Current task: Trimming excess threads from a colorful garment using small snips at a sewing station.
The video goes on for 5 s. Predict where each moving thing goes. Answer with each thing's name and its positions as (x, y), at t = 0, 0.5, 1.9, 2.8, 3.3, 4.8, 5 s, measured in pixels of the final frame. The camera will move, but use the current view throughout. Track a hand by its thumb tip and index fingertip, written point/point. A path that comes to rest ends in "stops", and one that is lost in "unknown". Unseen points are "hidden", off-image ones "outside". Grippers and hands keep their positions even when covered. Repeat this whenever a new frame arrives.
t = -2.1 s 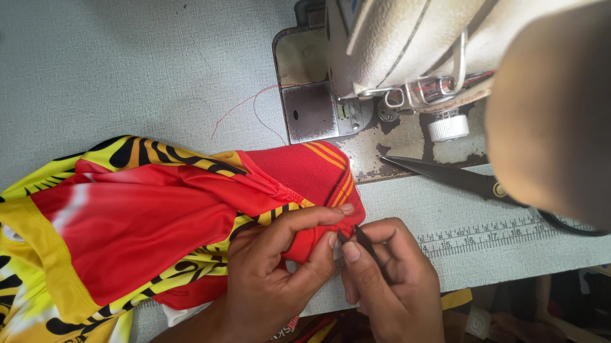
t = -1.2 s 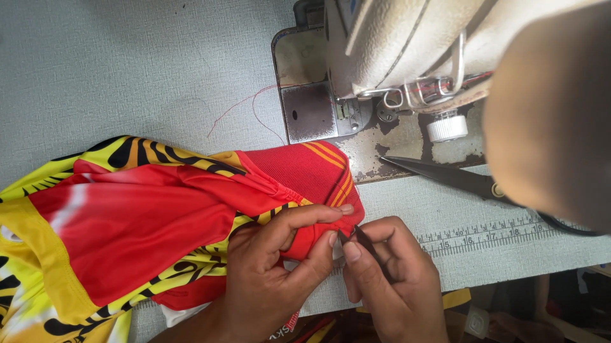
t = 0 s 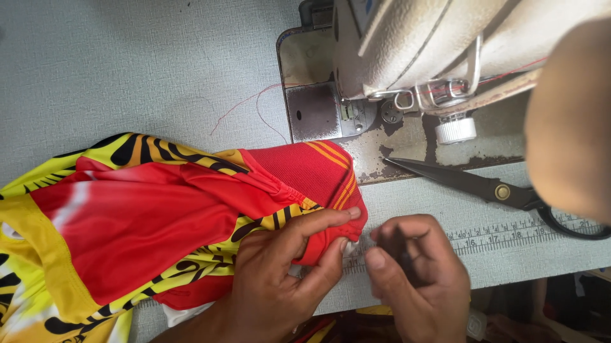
red and yellow patterned jersey: (164, 235) (166, 236) (72, 319) (109, 277) (114, 270) (104, 269) (94, 289)
small black thread snips: (401, 252) hidden (456, 292) (452, 256) (449, 259) hidden (497, 324)
left hand: (347, 238)/(346, 214) (343, 243)/(351, 213) (387, 319)/(363, 308) (351, 262)/(345, 238) (356, 256)/(341, 241) (281, 273)/(301, 242) (315, 298)/(324, 282)
right hand: (372, 251)/(380, 244) (346, 238)/(356, 228) (396, 312)/(400, 313) (400, 250)/(408, 246) (399, 258)/(398, 269) outside/(571, 299) (481, 332)/(458, 308)

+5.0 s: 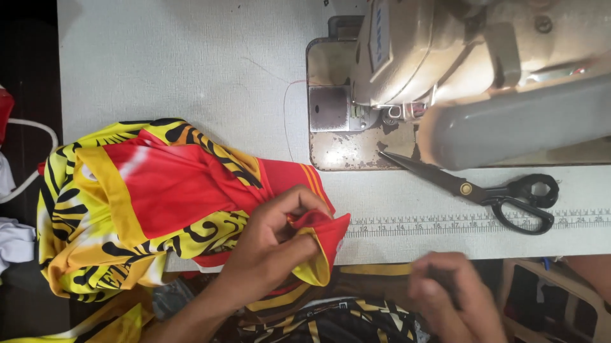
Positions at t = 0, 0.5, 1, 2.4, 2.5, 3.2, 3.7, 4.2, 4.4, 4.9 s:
red and yellow patterned jersey: (175, 210) (181, 213) (186, 212) (200, 203) stops
small black thread snips: (442, 280) (393, 241) (393, 246) (391, 270) (391, 274) (409, 273) (381, 308) stops
left hand: (317, 238)/(324, 228) (345, 248)/(347, 246) (341, 245)/(339, 263) (334, 264)/(341, 249) (329, 271)/(342, 253) (331, 272)/(337, 252) (335, 272)/(343, 261) (332, 276)/(341, 265) stops
right hand: (429, 283)/(417, 269) (361, 244)/(359, 242) (364, 250)/(362, 250) (350, 272)/(354, 257) (350, 273)/(353, 256) (390, 272)/(373, 239) (360, 311)/(350, 257) (359, 312)/(347, 263) stops

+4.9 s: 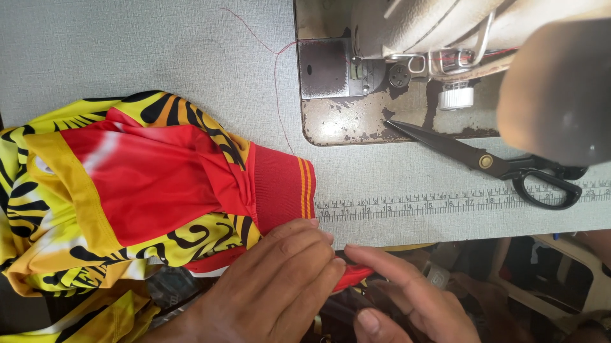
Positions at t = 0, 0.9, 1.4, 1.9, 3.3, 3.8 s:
small black thread snips: (385, 305) (372, 303) (377, 304) (380, 305) (391, 295) (385, 293)
right hand: (362, 314)/(348, 255) (354, 294)/(375, 281) (355, 300)/(368, 280) (359, 305)/(376, 285) (373, 305)/(387, 267) (359, 296)/(369, 246)

